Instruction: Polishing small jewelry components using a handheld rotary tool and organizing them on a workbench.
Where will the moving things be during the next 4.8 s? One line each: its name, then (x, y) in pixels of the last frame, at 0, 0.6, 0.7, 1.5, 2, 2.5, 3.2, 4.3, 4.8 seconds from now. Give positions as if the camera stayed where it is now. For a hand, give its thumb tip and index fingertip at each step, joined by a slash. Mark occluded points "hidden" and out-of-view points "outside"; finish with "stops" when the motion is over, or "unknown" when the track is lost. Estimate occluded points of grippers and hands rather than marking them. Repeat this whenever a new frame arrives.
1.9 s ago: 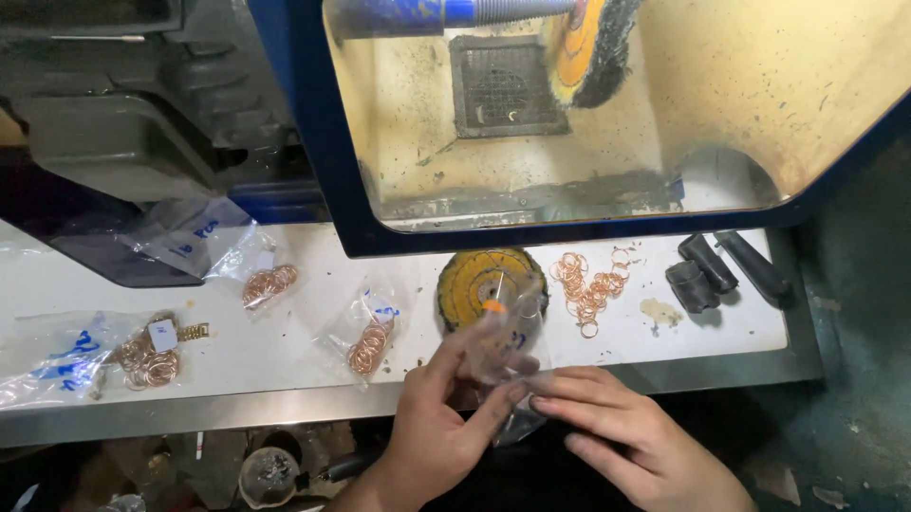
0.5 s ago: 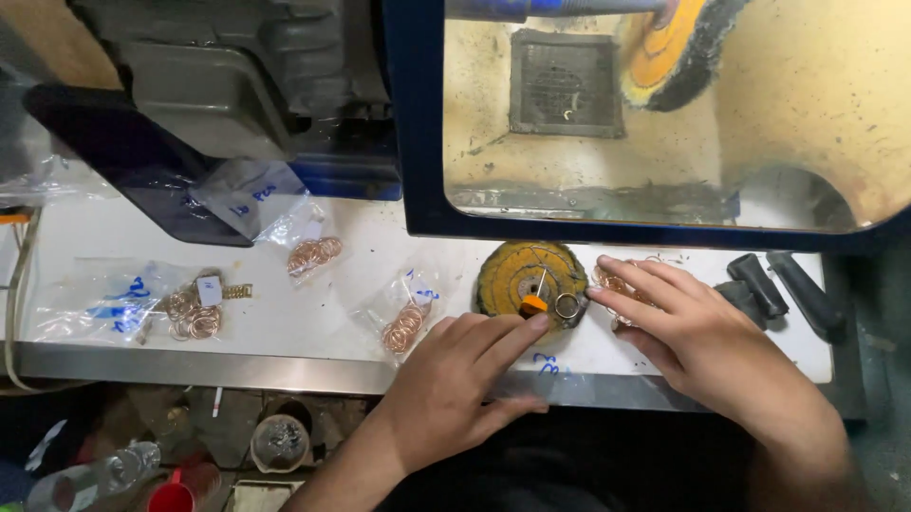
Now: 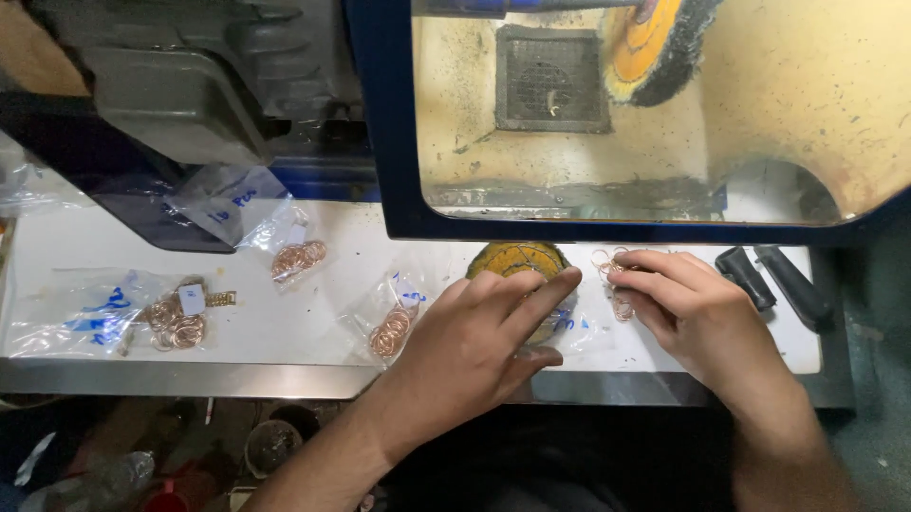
clear plastic bag marked 33: (569, 324) (590, 276) (586, 275) (595, 274) (590, 268) (561, 262) (552, 257) (569, 263) (563, 264)
batch of small copper rings: (618, 287) (624, 282) (625, 282) (635, 287) (630, 286) (630, 283) (621, 293) (649, 296) (641, 296)
left hand: (559, 359)/(573, 273) (577, 320)/(624, 229) (575, 317)/(600, 244) (580, 306)/(600, 246) (580, 303)/(618, 220) (577, 283)/(602, 198) (571, 273)/(600, 194) (576, 306)/(609, 222) (548, 270)/(595, 208)
right hand: (621, 299)/(610, 274) (649, 276)/(648, 259) (658, 271)/(659, 259) (649, 269)/(654, 271) (628, 247)/(649, 244) (684, 276)/(688, 240) (593, 320)/(602, 275) (626, 293)/(653, 254) (651, 340)/(646, 283)

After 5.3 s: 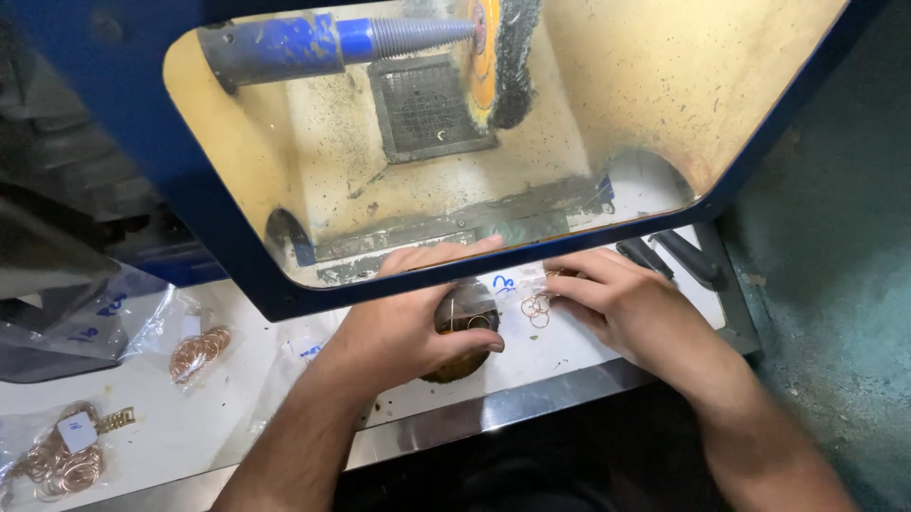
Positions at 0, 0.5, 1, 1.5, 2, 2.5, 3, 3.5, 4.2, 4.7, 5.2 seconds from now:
clear plastic bag marked 33: (481, 293) (481, 294) (481, 293) (457, 294) (467, 295) (476, 295) (475, 295) (472, 294) (473, 297) (467, 291) (467, 289)
batch of small copper rings: (545, 299) (557, 296) (541, 297) (553, 303) (553, 303) (543, 295) (552, 299) (529, 292) (551, 310) (564, 308) (548, 293)
left hand: (499, 349)/(498, 242) (501, 343)/(502, 245) (491, 327)/(499, 243) (473, 302)/(480, 229) (484, 324)/(492, 241) (503, 363)/(499, 244) (497, 341)/(496, 244) (496, 341)/(501, 245) (480, 308)/(497, 236) (473, 299)/(482, 225) (477, 308)/(489, 230)
right hand: (557, 303)/(543, 288) (564, 283)/(564, 264) (553, 284)/(552, 266) (547, 335)/(542, 271) (565, 342)/(562, 276) (558, 322)/(526, 298) (555, 288)/(544, 276) (528, 273)/(538, 271) (519, 312)/(531, 293) (543, 335)/(550, 271) (538, 301)/(529, 290)

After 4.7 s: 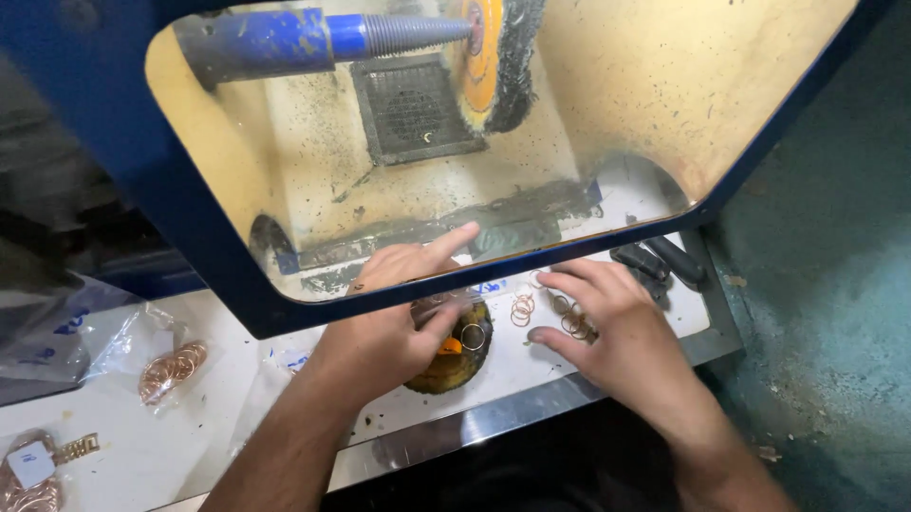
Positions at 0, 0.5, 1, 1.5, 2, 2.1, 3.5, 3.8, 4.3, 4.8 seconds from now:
clear plastic bag marked 33: (460, 299) (459, 297) (465, 290) (473, 295) (479, 292) (480, 294) (475, 299) stops
batch of small copper rings: (555, 313) (538, 299) (560, 287) (562, 297) (507, 284) (497, 287) (447, 302) (439, 302) (439, 304) (447, 303)
left hand: (466, 307)/(475, 231) (470, 316)/(482, 236) (476, 306)/(489, 246) (499, 344)/(497, 254) (482, 339)/(469, 281) (485, 336)/(475, 266) (480, 318)/(483, 265) (484, 321)/(491, 262) (481, 323)/(489, 259) (477, 322)/(477, 274)
right hand: (535, 341)/(541, 276) (530, 307)/(520, 295) (542, 274)/(552, 246) (531, 271)/(542, 247) (526, 278)/(524, 272) (513, 291)/(526, 279) (584, 338)/(548, 306) (565, 328)/(561, 316) (551, 300)/(561, 293) (512, 305)/(517, 288)

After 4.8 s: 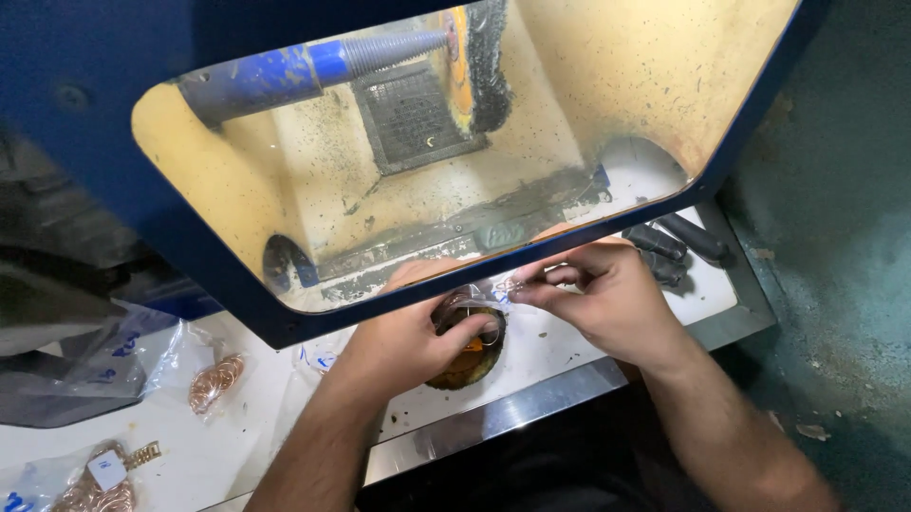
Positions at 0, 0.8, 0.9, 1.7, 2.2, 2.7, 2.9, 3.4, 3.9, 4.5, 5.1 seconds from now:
clear plastic bag marked 33: (477, 297) (467, 318) (472, 316) (200, 357) (209, 302) (191, 301) stops
batch of small copper rings: (455, 304) (450, 310) (453, 311) (239, 379) (247, 321) stops
orange polishing bit: (471, 346) (471, 346) (471, 346) (471, 346) (471, 346) (470, 347) (549, 293) (567, 290) (584, 288) stops
clear plastic bag marked 18: (312, 366) (312, 366) (312, 366) (312, 366) (312, 366) (312, 366) (312, 366) (344, 393) (404, 348) (423, 338) (441, 337)
batch of larger copper rings: hidden hidden hidden (330, 400) (330, 400) (330, 400) (330, 400) (336, 406) (375, 377) (374, 355) (454, 328)
left hand: (484, 321)/(480, 274) (478, 331)/(489, 248) (462, 328)/(473, 295) (271, 388)/(261, 341) (229, 318)/(176, 265) (345, 432)/(265, 388) (378, 401)/(283, 346) (362, 398)/(325, 352) (381, 400)/(369, 339) (350, 390)/(361, 380) (356, 398)/(393, 382)
right hand: (517, 301)/(521, 284) (543, 373)/(513, 358) (543, 411)/(513, 376) outside (553, 384)/(547, 374) (475, 359)/(472, 334) (552, 298)/(561, 291) (510, 358)/(504, 317) (455, 346)/(457, 334) (494, 343)/(483, 323) (499, 343)/(490, 321)

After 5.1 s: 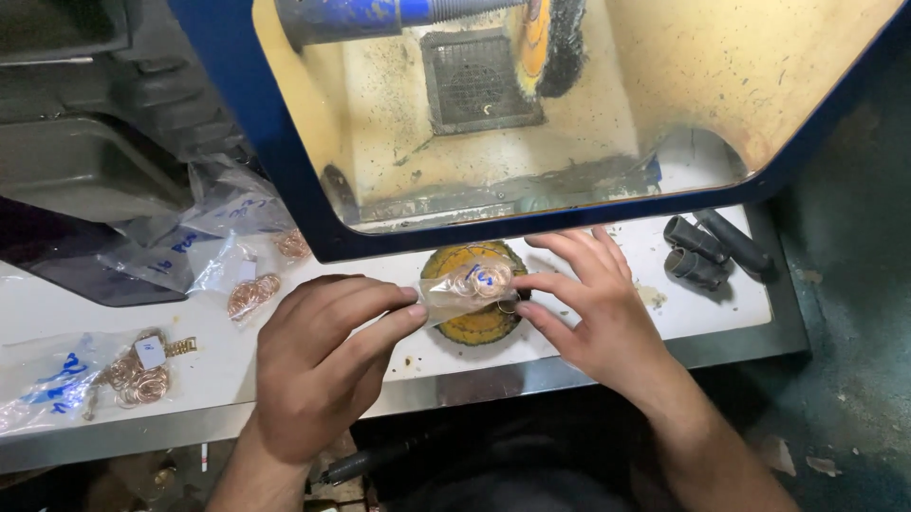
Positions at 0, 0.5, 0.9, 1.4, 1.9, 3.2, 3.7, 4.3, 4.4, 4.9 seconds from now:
clear plastic bag marked 18: (467, 289) (430, 297) (390, 305) (395, 305) (399, 304) (386, 304) (400, 321) (402, 340) (401, 334) (407, 334)
batch of larger copper rings: (481, 282) (476, 289) (477, 290) (474, 300) stops
small white paper tag: hidden hidden hidden (492, 285) (490, 285) hidden hidden (502, 338) (507, 359) (490, 339)
left hand: (383, 319)/(420, 311) (354, 338)/(372, 326) (296, 345)/(295, 345) (316, 344)/(315, 344) (319, 343)/(318, 341) (297, 340)/(291, 342) (299, 346)/(295, 345) (293, 343)/(292, 338) (296, 335)/(295, 333) (320, 330)/(334, 330)
right hand: (519, 309)/(515, 286) (512, 305)/(500, 274) (499, 321)/(486, 287) (503, 299)/(495, 266) (499, 299)/(497, 280) (481, 277)/(474, 256) (473, 294)/(461, 285) (504, 340)/(504, 333) (510, 357)/(511, 352) (489, 362)/(487, 356)

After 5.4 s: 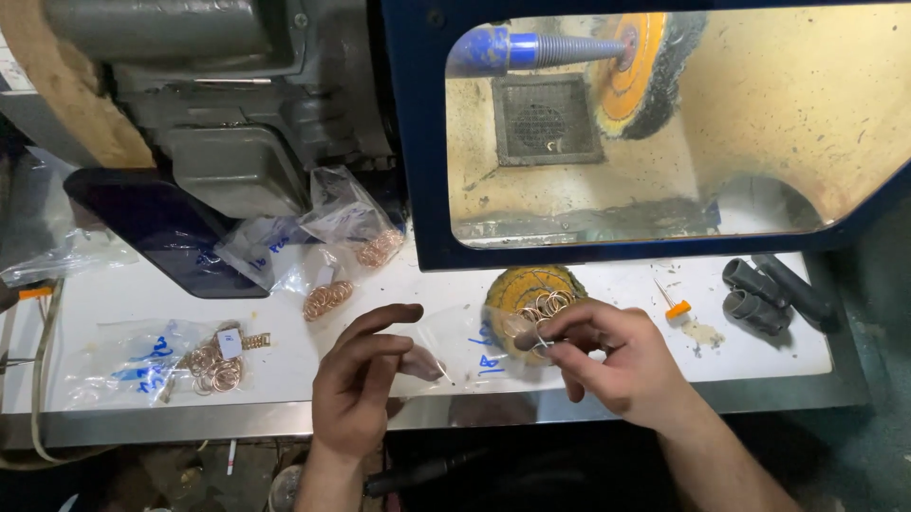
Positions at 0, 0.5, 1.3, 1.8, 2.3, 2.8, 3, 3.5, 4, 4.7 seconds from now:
clear plastic bag marked 33: (353, 218) (353, 218) (353, 218) (353, 218) (353, 218) (308, 252) stops
batch of small copper rings: (379, 249) (379, 249) (379, 249) (379, 249) (379, 249) (319, 290) (297, 282) (297, 282) (297, 282) hidden
clear plastic bag marked 18: (470, 346) (463, 342) (460, 361) (467, 366) (568, 379) (554, 361) (525, 338) (410, 303) (400, 267) (440, 266)
small white paper tag: (544, 341) hidden hidden hidden hidden hidden hidden (442, 333) (426, 296) (426, 296)
left hand: (386, 351)/(410, 343) (385, 351)/(414, 340) (426, 407)/(437, 335) (474, 390)/(472, 376) (372, 299)/(344, 253) (335, 314)/(277, 254) (378, 356)/(352, 328) (371, 320)/(355, 294) (446, 329)/(415, 280) (431, 326)/(407, 290)
right hand: (548, 348)/(551, 341) (553, 379)/(526, 364) (521, 403)/(482, 371) (526, 407)/(540, 341) (592, 388)/(615, 328) (575, 381)/(580, 325) (546, 352)/(548, 320) (429, 272)/(437, 249) (451, 278)/(438, 225) (750, 332)/(759, 318)

